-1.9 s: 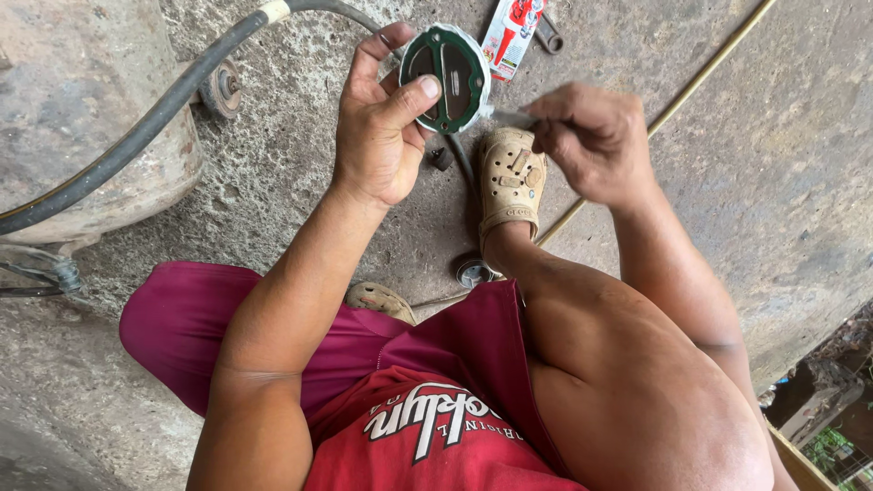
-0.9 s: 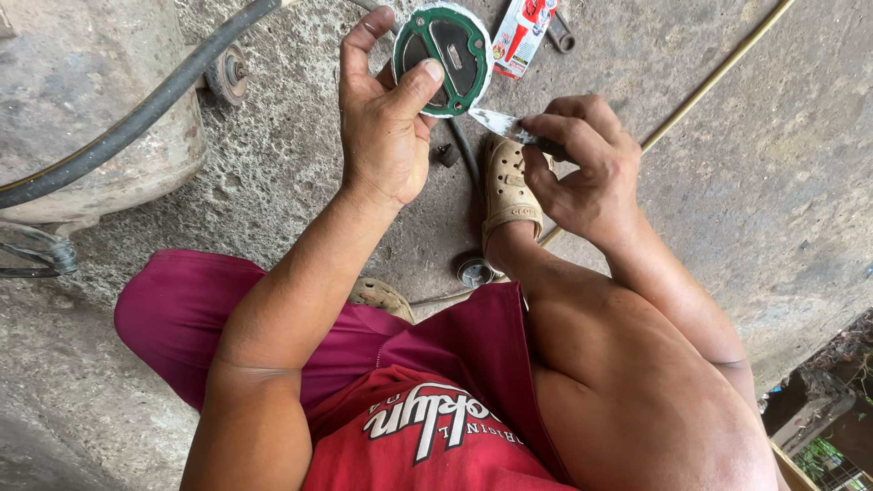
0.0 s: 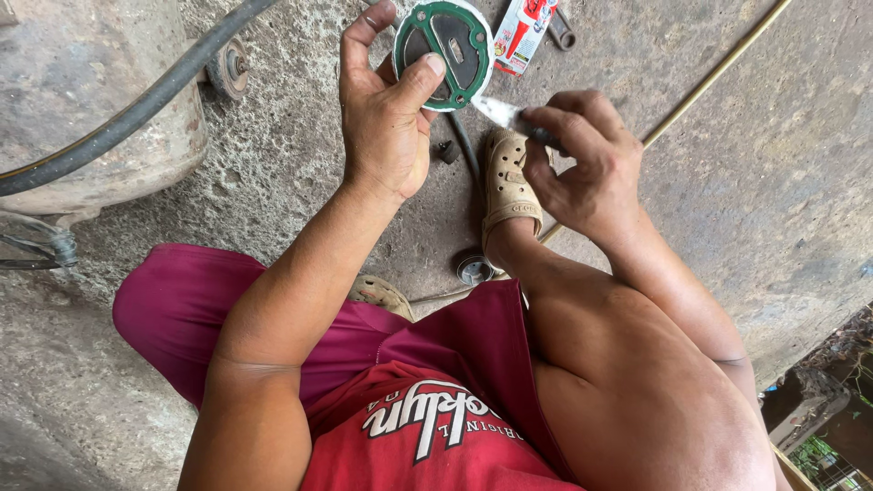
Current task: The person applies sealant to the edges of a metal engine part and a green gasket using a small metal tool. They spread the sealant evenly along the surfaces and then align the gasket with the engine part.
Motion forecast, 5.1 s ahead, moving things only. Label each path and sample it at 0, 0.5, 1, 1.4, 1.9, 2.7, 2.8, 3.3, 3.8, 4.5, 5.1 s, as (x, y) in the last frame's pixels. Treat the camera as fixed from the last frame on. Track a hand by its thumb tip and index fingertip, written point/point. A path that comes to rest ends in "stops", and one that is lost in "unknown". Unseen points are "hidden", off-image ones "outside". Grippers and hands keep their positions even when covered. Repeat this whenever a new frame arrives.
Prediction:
round metal plate with green gasket: (442, 55) (440, 53) (446, 55) (447, 52) (438, 48) (435, 51) (434, 51) (439, 53) (442, 52) (412, 60) (455, 69)
flat metal spreader blade: (524, 123) (520, 133) (510, 129) (515, 129) (507, 126) (514, 122) (519, 116) (525, 110) (581, 87) outside outside
left hand: (433, 69)/(390, 13) (430, 66)/(390, 16) (437, 67)/(396, 19) (437, 65)/(395, 20) (430, 60)/(390, 26) (426, 62)/(386, 27) (426, 62)/(386, 26) (430, 64)/(391, 25) (438, 66)/outside (408, 73)/(363, 5) (447, 81)/outside
right hand: (536, 134)/(531, 113) (524, 144)/(525, 121) (516, 146)/(517, 121) (526, 144)/(527, 120) (509, 137)/(509, 122) (523, 133)/(525, 111) (526, 132)/(529, 109) (532, 131)/(533, 107) (602, 97)/(587, 91) outside (534, 56)/(510, 34)

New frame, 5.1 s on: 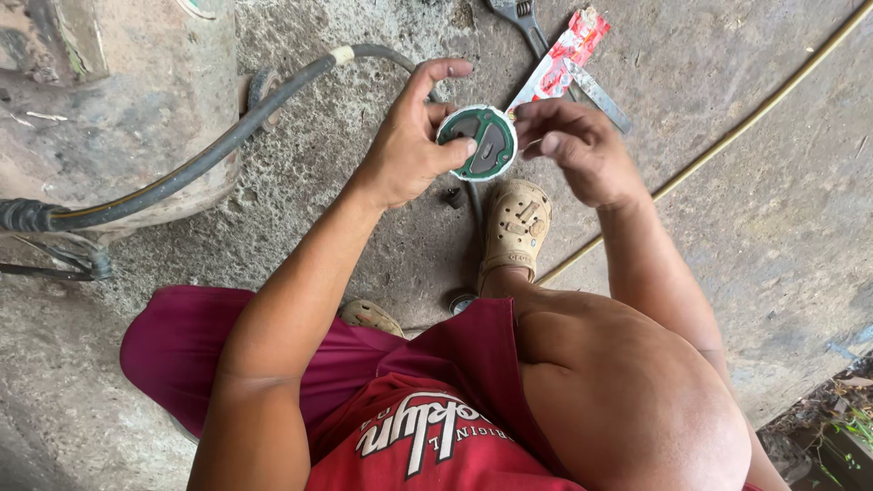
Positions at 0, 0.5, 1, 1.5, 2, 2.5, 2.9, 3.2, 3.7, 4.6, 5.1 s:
round metal plate with green gasket: (477, 142) (493, 141) (495, 153) (515, 154) (597, 94) (656, 45) (627, 37) (628, 35) (635, 35) (600, 47) (604, 47)
left hand: (469, 151)/(464, 70) (486, 148)/(492, 52) (488, 160)/(486, 49) (509, 160)/(510, 43) (483, 3)/outside outside outside outside outside (479, 17)/outside (484, 50)/outside
right hand: (547, 141)/(528, 116) (562, 124)/(524, 129) (532, 149)/(505, 129) (552, 150)/(506, 126) (630, 98)/(586, 70) (681, 57)/(642, 21) (658, 47)/(614, 22) (662, 45)/(615, 18) (666, 44)/(621, 23) (638, 50)/(581, 40) (646, 35)/(584, 42)

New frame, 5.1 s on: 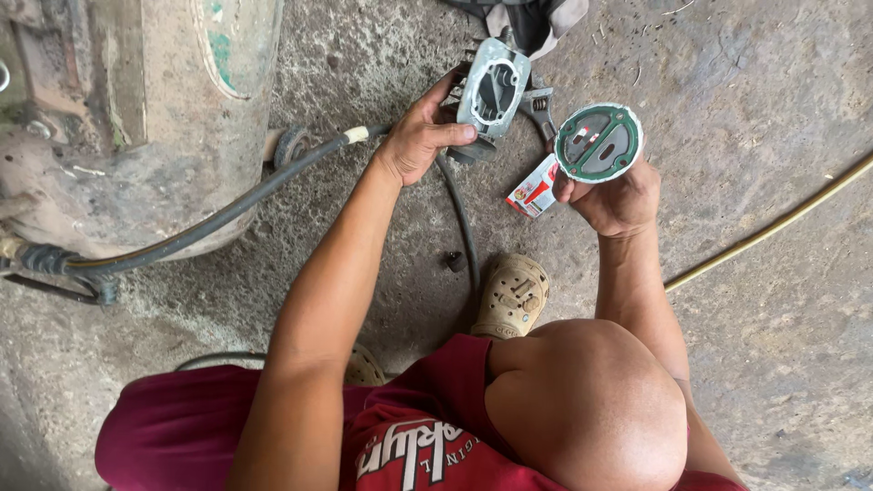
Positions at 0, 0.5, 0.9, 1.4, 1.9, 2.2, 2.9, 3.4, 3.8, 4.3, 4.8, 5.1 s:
round metal plate with green gasket: (597, 142) (554, 166) (544, 169) (521, 181) (514, 157) (534, 132) (535, 179) (538, 192) (536, 201) (514, 226) (509, 198) (520, 209)
finned metal cylinder head: (491, 91) (466, 150) (445, 198) (421, 202) (412, 190) (395, 174) (469, 142) (511, 135) stops
left hand: (481, 134)/(479, 56) (455, 193)/(450, 129) (435, 228)/(442, 173) (426, 260)/(418, 189) (417, 243)/(408, 158) (401, 233)/(394, 141) (448, 179)/(451, 105) (491, 146)/(497, 92) (493, 146)/(489, 72) (504, 225)/(541, 149) (495, 200)/(505, 142) (508, 209)/(504, 153)
right hand: (635, 139)/(581, 134) (594, 152)/(547, 150) (578, 160)/(531, 158) (550, 168)/(506, 173) (544, 149)/(504, 150) (561, 125)/(518, 127) (573, 160)/(518, 163) (565, 172)/(517, 176) (572, 179)/(523, 189) (541, 189)/(507, 211) (541, 208)/(524, 193) (538, 211)/(526, 192)

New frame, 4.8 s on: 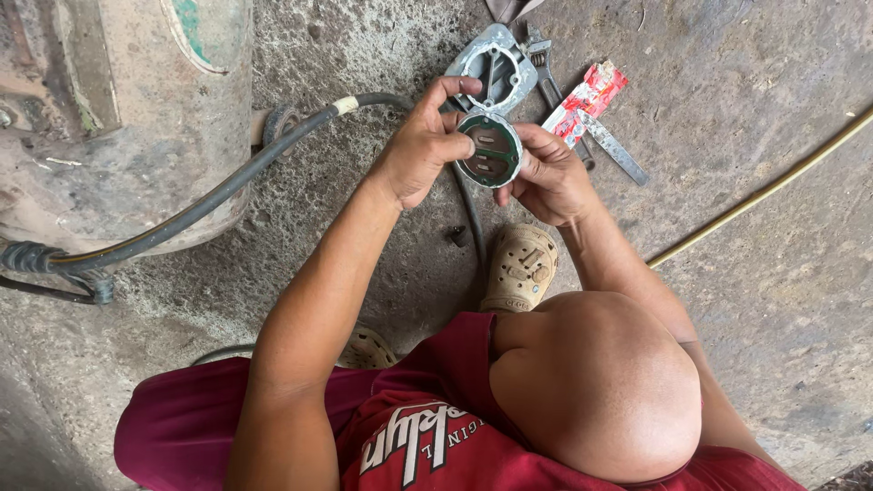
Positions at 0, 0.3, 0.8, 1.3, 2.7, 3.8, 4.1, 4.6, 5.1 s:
round metal plate with green gasket: (488, 149) (501, 160) (521, 170) (538, 167) (620, 157) (623, 173) (634, 179) (606, 163) (566, 156)
finned metal cylinder head: (491, 74) (491, 74) (491, 74) (491, 74) (501, 95) (516, 112) (496, 106) (492, 122) (462, 134)
left hand: (472, 150)/(479, 86) (488, 160)/(480, 100) (508, 175)/(496, 113) (523, 177)/(510, 98) (487, 77)/(493, 47) (495, 101)/(511, 80) (464, 112)/(501, 62) (450, 131)/(480, 75) (422, 146)/(445, 96)
right hand: (523, 157)/(505, 143) (520, 160)/(506, 141) (523, 160)/(523, 134) (542, 157)/(538, 131) (639, 138)/(615, 114) (655, 161)/(618, 139) (673, 172)/(625, 146) (627, 158)/(608, 135) (576, 160)/(574, 130)

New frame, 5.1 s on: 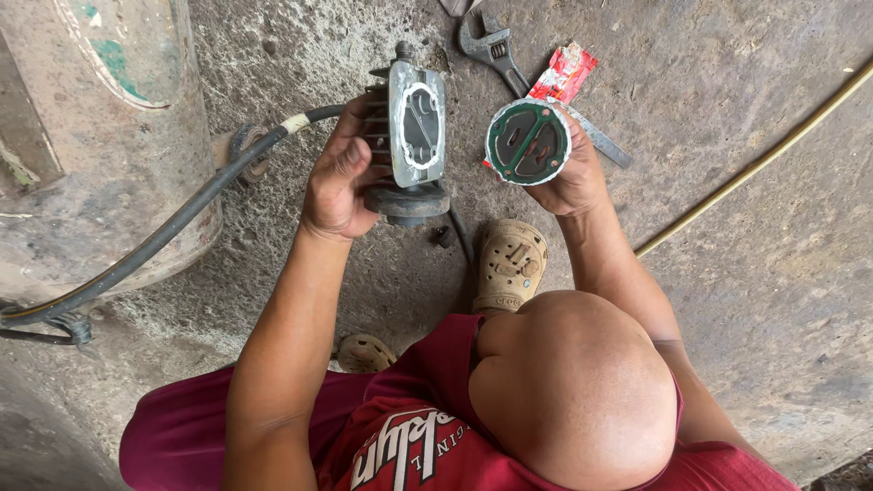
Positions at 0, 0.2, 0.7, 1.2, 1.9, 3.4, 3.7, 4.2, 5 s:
round metal plate with green gasket: (528, 142) (515, 144) (509, 147) (584, 160) (627, 476) (180, 428) (162, 431) outside outside
finned metal cylinder head: (409, 131) (404, 135) (422, 153) (301, 264) outside outside outside outside outside
left hand: (362, 149)/(389, 94) (371, 178)/(387, 98) (441, 220)/(424, 140) (192, 342)/(259, 225) outside outside outside outside outside
right hand: (538, 145)/(533, 113) (527, 152)/(526, 115) (522, 156)/(520, 118) (641, 133)/(596, 113) outside/(658, 438) (204, 433)/(167, 417) (182, 438)/(147, 408) outside/(86, 443) outside/(71, 458)

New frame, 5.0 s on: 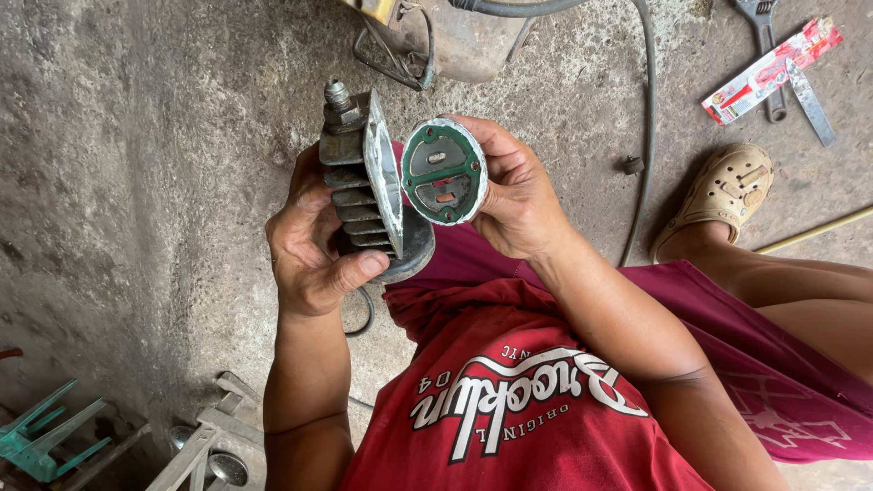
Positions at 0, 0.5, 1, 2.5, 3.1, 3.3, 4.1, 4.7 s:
round metal plate with green gasket: (443, 172) (442, 173) (441, 173) (433, 181) (432, 200) (434, 199) (411, 205) (449, 216)
finned metal cylinder head: (367, 181) (367, 186) (367, 185) (404, 192) (412, 205) (408, 205) (446, 196) (470, 212)
left hand: (374, 265)/(357, 184) (374, 265)/(351, 186) (374, 264)/(363, 185) (407, 257)/(401, 183) (418, 275)/(415, 200) (413, 278)/(409, 207) (407, 239)/(429, 173) (427, 247)/(459, 179)
right hand: (465, 187)/(448, 125) (466, 189)/(446, 127) (464, 189)/(444, 128) (437, 193)/(427, 138) (444, 214)/(437, 161) (443, 212)/(439, 162) (430, 246)/(423, 175) (447, 258)/(446, 187)

